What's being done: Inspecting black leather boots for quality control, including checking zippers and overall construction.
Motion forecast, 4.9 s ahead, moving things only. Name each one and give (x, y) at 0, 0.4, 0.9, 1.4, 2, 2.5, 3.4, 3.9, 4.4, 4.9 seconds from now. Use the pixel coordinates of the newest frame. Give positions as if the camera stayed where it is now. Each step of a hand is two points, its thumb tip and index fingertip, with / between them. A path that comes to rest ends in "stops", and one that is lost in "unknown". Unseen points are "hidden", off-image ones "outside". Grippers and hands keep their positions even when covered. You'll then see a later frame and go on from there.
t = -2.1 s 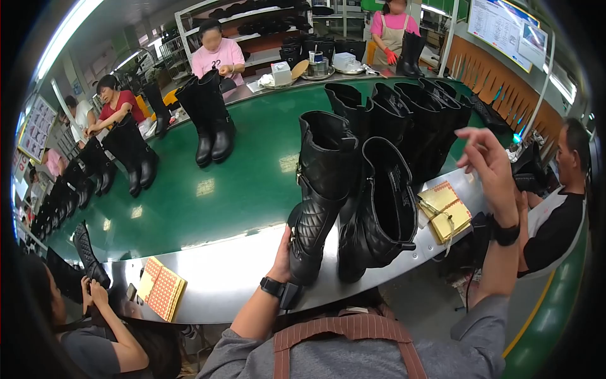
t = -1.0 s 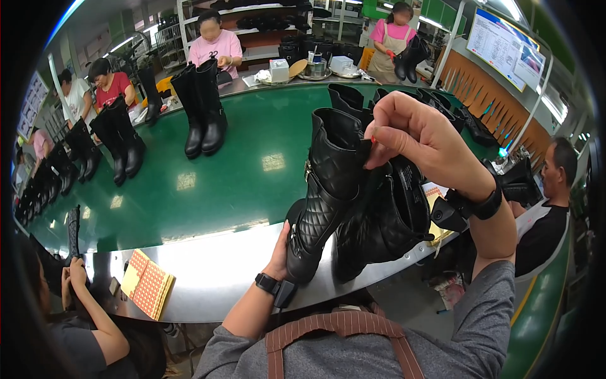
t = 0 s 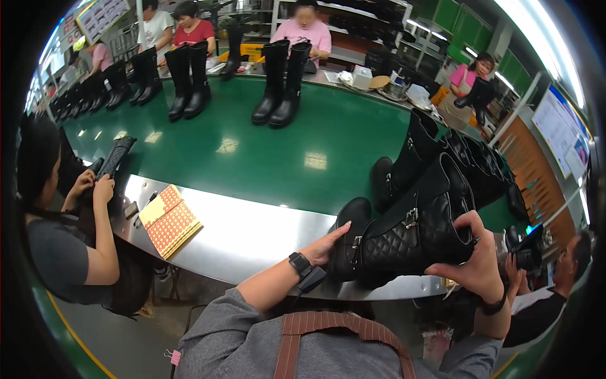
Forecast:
black quilted leather boot: (407, 232) (393, 161) (333, 78) (333, 85) (338, 92) stops
black quilted leather boot: (393, 270) (398, 221) (352, 88) (348, 103) (355, 100) stops
black quilted leather boot: (405, 161) (405, 161) (405, 161) (405, 161) (405, 161) (405, 161) (403, 199) (326, 179) (363, 201) (325, 244)
black quilted leather boot: (470, 162) (470, 162) (470, 162) (470, 162) (470, 162) (470, 162) (445, 219) (451, 219) (438, 226) (438, 226)
small red sticker: (418, 129) (388, 90) (349, 50) (345, 51) (361, 58) stops
left hand: (349, 223)/(366, 235) (310, 193)/(339, 193) (315, 209)/(325, 212) (319, 214)/(328, 218) (325, 212)/(333, 215) (409, 210)/(408, 187) (405, 260)/(405, 227) (325, 224)/(320, 208) (339, 255)/(233, 284) (304, 337)/(317, 332)
right hand: (427, 269)/(454, 232) (450, 121)/(447, 93) (344, 73)/(355, 58) (337, 72)/(347, 58) (400, 259)/(402, 266) (395, 265)/(398, 272) (355, 265)/(384, 227) (422, 245)/(422, 240) (390, 286)/(403, 285) (334, 217)/(332, 215)

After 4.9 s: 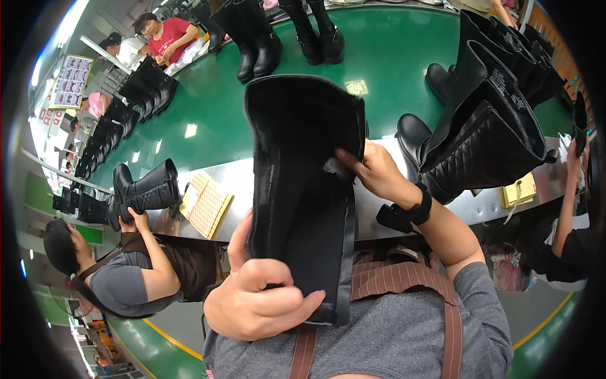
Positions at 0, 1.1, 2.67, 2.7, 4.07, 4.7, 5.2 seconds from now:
black quilted leather boot: (303, 199) (292, 135) (291, 137) (291, 137) (314, 159) (295, 158) (280, 160)
black quilted leather boot: (469, 142) (469, 142) (478, 134) (478, 134) (438, 158) (465, 155) (361, 185)
left hand: (301, 306)/(306, 302) (339, 194)/(330, 182) (420, 182)/(418, 189) (421, 182)/(418, 190) (336, 176)/(351, 165) (353, 186)/(355, 166) (367, 192)/(355, 165)
right hand: (338, 155)/(339, 153) (347, 181)/(353, 196) (434, 198)/(438, 177) (433, 199)/(437, 177) (425, 183)/(405, 173) (415, 197)/(403, 180) (427, 144)/(407, 133)

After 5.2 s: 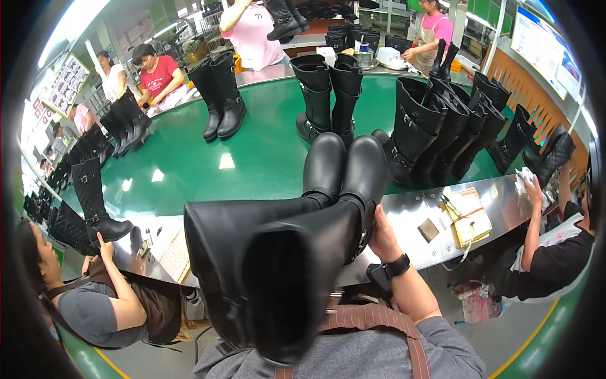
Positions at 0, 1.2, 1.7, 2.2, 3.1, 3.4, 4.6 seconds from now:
black quilted leather boot: (246, 218) (304, 152) (303, 154) (299, 157) (300, 175) (316, 183) (236, 163)
black quilted leather boot: (317, 242) (373, 148) (371, 150) (376, 154) (350, 181) (378, 199) (375, 206)
left hand: (323, 248)/(313, 225) (283, 225)/(304, 215) (285, 229)/(303, 217) (288, 233)/(298, 218) (288, 229)/(311, 221) (294, 222)/(322, 217) (288, 228)/(306, 224)
right hand: (377, 204)/(359, 195) (398, 219)/(382, 213) (396, 220)/(379, 215) (395, 224)/(379, 217) (373, 229)/(391, 207) (370, 246)/(368, 227) outside

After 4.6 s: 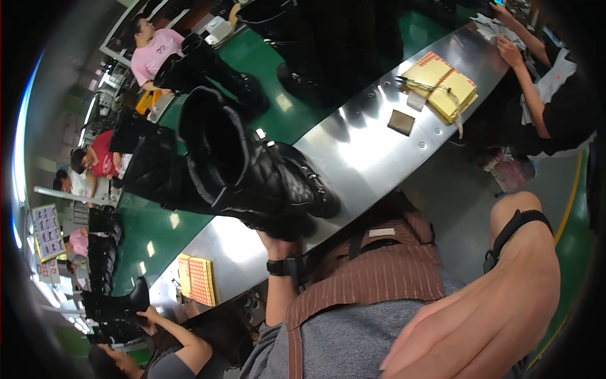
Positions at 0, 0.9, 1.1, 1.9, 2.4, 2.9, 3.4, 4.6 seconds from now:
black quilted leather boot: (180, 185) (222, 178) (234, 174) (222, 169) (221, 160) (220, 156) (218, 145) (229, 162)
black quilted leather boot: (260, 171) (260, 171) (284, 145) (244, 153) (239, 139) (244, 120) (260, 100) (240, 148)
left hand: (252, 209)/(266, 195) (250, 210)/(272, 190) (254, 213)/(276, 194) (249, 225)/(266, 204) (237, 226)/(251, 202) (240, 226)/(247, 205) (253, 224)/(246, 211) (245, 220)/(266, 194)
right hand: outside (359, 178)/(344, 162) (336, 161)/(333, 156) (331, 163)/(307, 178) (345, 153)/(326, 154) (352, 151)/(334, 151) (355, 161)/(343, 151) (319, 155)/(302, 170)

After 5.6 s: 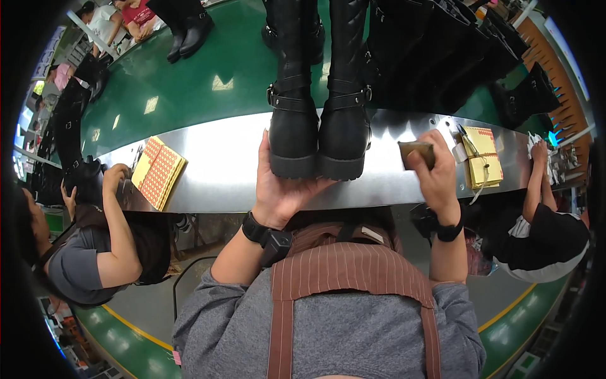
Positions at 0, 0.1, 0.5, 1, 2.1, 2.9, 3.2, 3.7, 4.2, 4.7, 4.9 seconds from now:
black quilted leather boot: (292, 85) (292, 86) (296, 88) (293, 82) (287, 60) (282, 61) (283, 63) (276, 69) (361, 117) (406, 121) (376, 106)
black quilted leather boot: (346, 85) (346, 87) (349, 89) (348, 81) (375, 62) (380, 66) (382, 70) (394, 74) (409, 138) (427, 163) (366, 30)
small brown rubber block: (416, 154) (381, 163) (390, 170) (430, 151) (434, 160) stops
left hand: (261, 135)/(313, 124) (262, 134)/(314, 126) (265, 136)/(314, 127) (262, 139)/(307, 129) (263, 147)/(286, 131) (271, 154)/(285, 134) (273, 165)/(287, 136) (288, 164)/(284, 139) (278, 168)/(306, 162) (303, 143)/(319, 136) (313, 168)/(267, 74)
right hand: (405, 157)/(415, 149) (370, 171)/(385, 157) (372, 169)/(387, 169) (425, 153)/(438, 152) (396, 146)/(368, 135) (395, 152)/(378, 146) (394, 160)/(380, 142) (387, 164)/(387, 146) (354, 185)/(356, 153) (380, 173)/(378, 134) (344, 157)/(360, 113)

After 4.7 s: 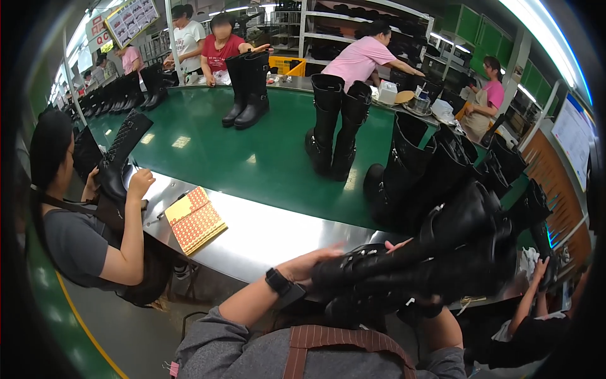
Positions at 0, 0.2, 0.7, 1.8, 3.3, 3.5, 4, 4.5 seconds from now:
black quilted leather boot: (417, 246) (397, 232) (372, 236) (407, 33) (399, 90) stops
black quilted leather boot: (426, 280) (405, 171) (406, 187) (430, 59) (420, 96) stops
pair of black leather boots: (334, 128) (334, 128) (334, 128) (334, 128) (334, 128) (334, 128) (317, 119) (253, 118)
left hand: (337, 250)/(347, 246) (350, 271)/(335, 194) (363, 249)/(356, 219) (254, 206)/(263, 203) (291, 211)/(290, 210) (328, 189)/(316, 169) (321, 136)/(308, 136) (260, 138)/(247, 137)
right hand: (390, 283)/(395, 255) (368, 267)/(386, 237) (423, 263)/(444, 222) outside/(501, 1) (407, 292)/(411, 293) (400, 293)/(401, 296) stops

